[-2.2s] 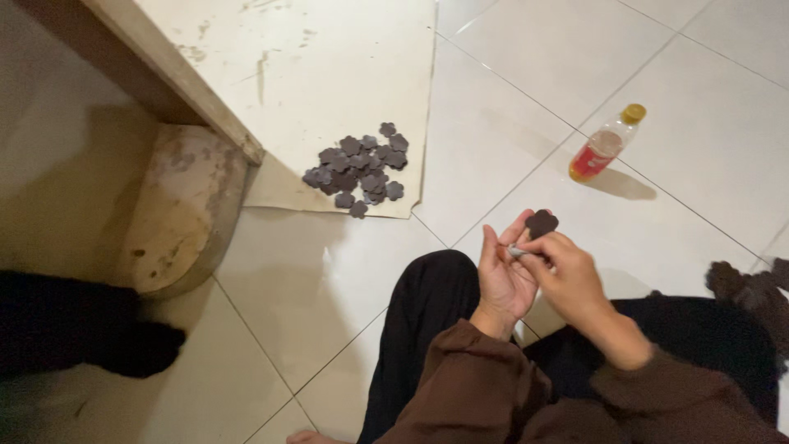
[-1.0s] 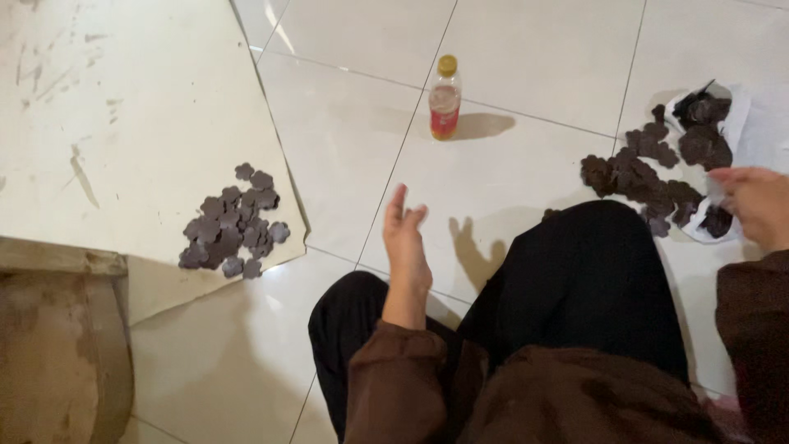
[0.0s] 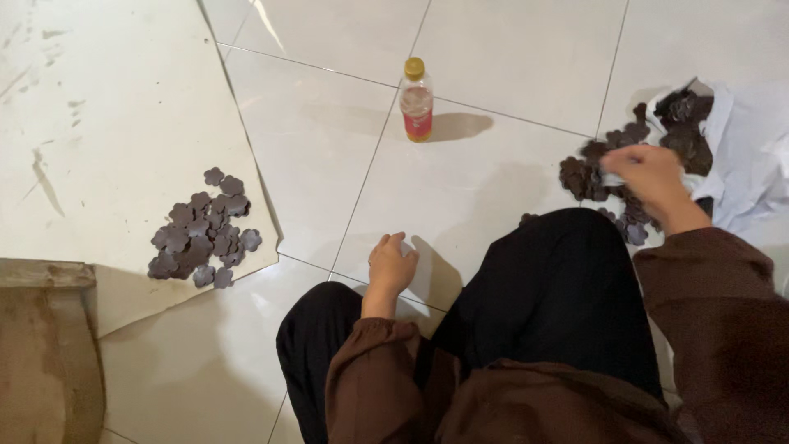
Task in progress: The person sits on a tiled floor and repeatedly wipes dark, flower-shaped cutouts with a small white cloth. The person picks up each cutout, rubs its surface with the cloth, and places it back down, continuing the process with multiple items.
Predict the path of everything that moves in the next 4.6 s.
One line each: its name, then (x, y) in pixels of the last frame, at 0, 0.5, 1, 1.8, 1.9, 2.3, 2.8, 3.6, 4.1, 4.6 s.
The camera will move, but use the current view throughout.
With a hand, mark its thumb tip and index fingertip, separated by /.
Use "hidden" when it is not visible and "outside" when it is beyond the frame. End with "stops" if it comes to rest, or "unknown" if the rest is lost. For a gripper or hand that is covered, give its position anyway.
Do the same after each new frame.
small white cloth: (613, 176) (460, 223) (447, 222) (450, 221) (448, 225) (452, 230) (443, 228) (446, 217) (454, 236) (467, 237)
left hand: (414, 253)/(401, 234) (426, 260)/(426, 239) (445, 256)/(440, 229) (450, 260)/(444, 230) (449, 259)/(444, 230) (452, 262)/(446, 232) (452, 261)/(446, 235) (455, 261)/(446, 233) (457, 261)/(446, 230) (456, 251)/(447, 232)
right hand: (601, 164)/(602, 162) (453, 226)/(452, 220) (448, 223)/(445, 213) (453, 225)/(457, 224) (450, 226)/(456, 225) (445, 226)/(445, 221) (441, 222)/(441, 220) (449, 216)/(453, 216) (455, 223)/(460, 226) (467, 229)/(468, 227)

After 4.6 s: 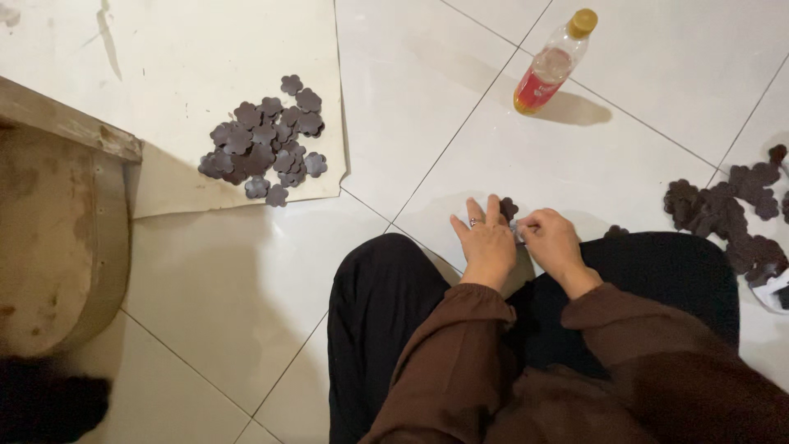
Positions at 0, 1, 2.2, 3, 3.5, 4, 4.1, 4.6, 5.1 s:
small white cloth: (519, 231) (509, 206) (501, 213) (500, 213) (509, 219) (506, 211) (509, 214) (506, 214) (514, 214)
right hand: (522, 222)/(523, 221) (511, 207)/(509, 202) (508, 210)/(502, 208) (507, 206)/(501, 205) (516, 221)/(519, 218) (515, 213)/(515, 211) (514, 219)/(514, 216) stops

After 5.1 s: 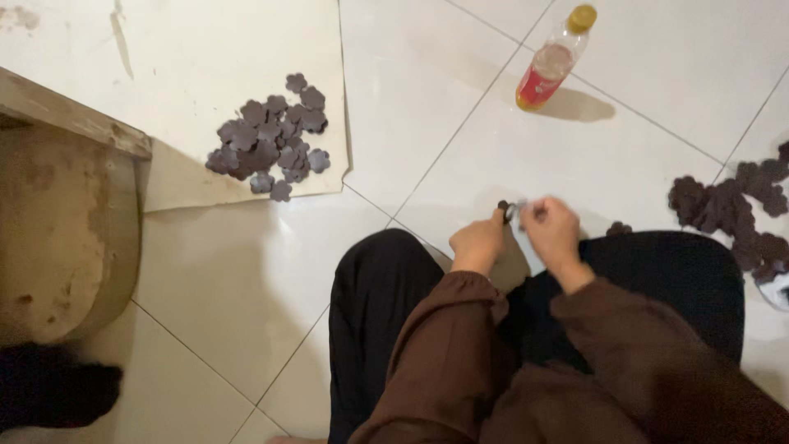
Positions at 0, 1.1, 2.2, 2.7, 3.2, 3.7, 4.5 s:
small white cloth: (518, 211) (549, 186) (512, 206) (507, 212) (499, 205) (499, 208) (514, 208)
left hand: (492, 240)/(495, 214) (502, 215)/(498, 206) (501, 256)/(499, 213) (507, 260)/(497, 214) (511, 267)/(503, 227) (513, 263)/(499, 221) (509, 257)/(496, 217)
right hand: (514, 213)/(518, 215) (553, 183)/(552, 184) (514, 205)/(519, 209) (510, 210)/(513, 207) (502, 206)/(500, 204) (501, 206)/(499, 205) (517, 207)/(518, 206)

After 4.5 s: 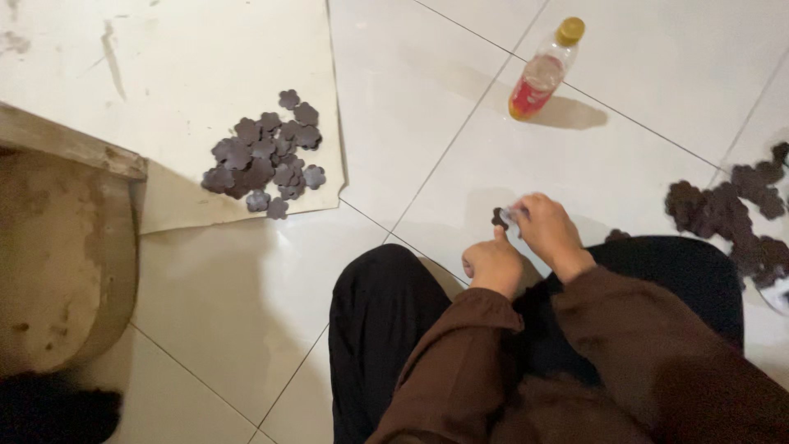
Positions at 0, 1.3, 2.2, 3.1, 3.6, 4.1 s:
small white cloth: (512, 215) (543, 183) (508, 210) (514, 224) (519, 203) (503, 220)
left hand: (508, 264)/(495, 223) (483, 215)/(484, 213) (484, 230)/(487, 215) (490, 220)/(487, 213) (493, 245)/(493, 231) (496, 257)/(484, 217)
right hand: (515, 213)/(515, 212) (541, 183)/(541, 180) (513, 204)/(513, 198) (516, 221)/(518, 218) (517, 205)/(514, 198) (509, 220)/(508, 215)

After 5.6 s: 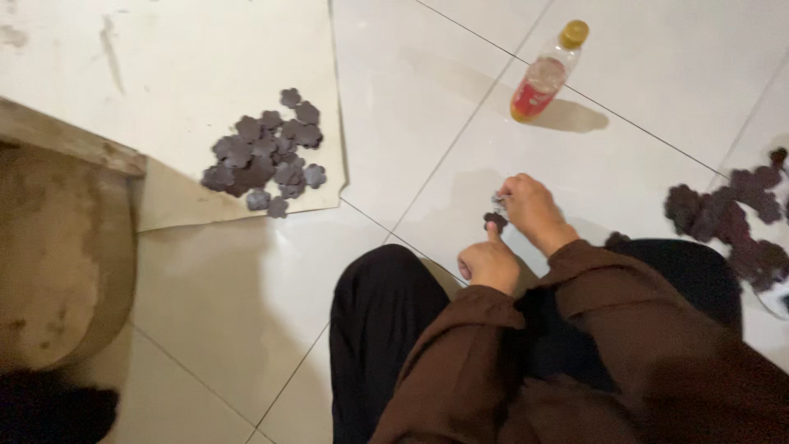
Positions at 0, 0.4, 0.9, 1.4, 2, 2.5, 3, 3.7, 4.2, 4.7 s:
small white cloth: (499, 199) (496, 196) (530, 177) (604, 188) (607, 216) (584, 240) (560, 249) (548, 229) (554, 210) (580, 263)
dark flower-shaped cutout: (494, 222) (496, 221) (497, 216) (501, 216) (562, 226) (570, 283) (546, 266) (519, 245) (564, 267) (552, 268)
left hand: (502, 271)/(488, 225) (505, 271)/(487, 223) (495, 239)/(490, 218) (494, 212)/(491, 203) (552, 237)/(557, 203) (574, 314)/(579, 271) (555, 300)/(558, 258) (514, 267)/(513, 234) (542, 278)/(545, 247) (533, 302)/(561, 299)
right hand: (503, 200)/(498, 198) (498, 198)/(494, 198) (533, 176)/(531, 170) (613, 189)/(606, 187) (617, 229)/(611, 198) (592, 233)/(568, 236) (560, 248)/(541, 232) (542, 234)/(528, 214) (556, 226)/(539, 208) (592, 256)/(550, 243)

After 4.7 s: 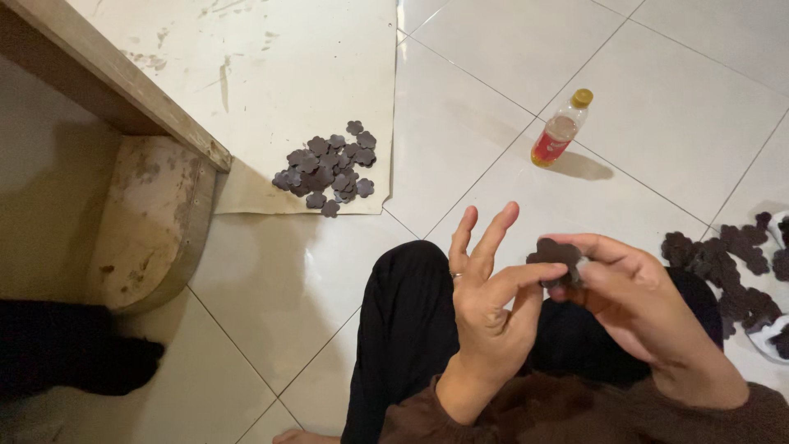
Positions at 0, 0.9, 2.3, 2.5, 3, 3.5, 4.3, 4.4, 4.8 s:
small white cloth: (579, 268) (606, 270) (574, 280) (558, 272) (685, 254) hidden hidden hidden hidden
dark flower-shaped cutout: (555, 260) (539, 270) hidden hidden (431, 216) hidden hidden hidden hidden
left hand: (537, 276)/(558, 269) (557, 280)/(538, 248) (566, 293)/(577, 267) (563, 298)/(573, 276) (430, 219)/(437, 201) (385, 181)/(360, 175) (473, 261)/(466, 239) (474, 263)/(466, 241) (481, 265)/(472, 244)
right hand: (590, 261)/(556, 250) (574, 272)/(568, 269) (567, 277)/(567, 274) (548, 259)/(554, 259) (683, 229)/(674, 230) (744, 273)/(756, 272) (707, 293)/(727, 281) (705, 283)/(729, 268) (732, 272)/(732, 279)

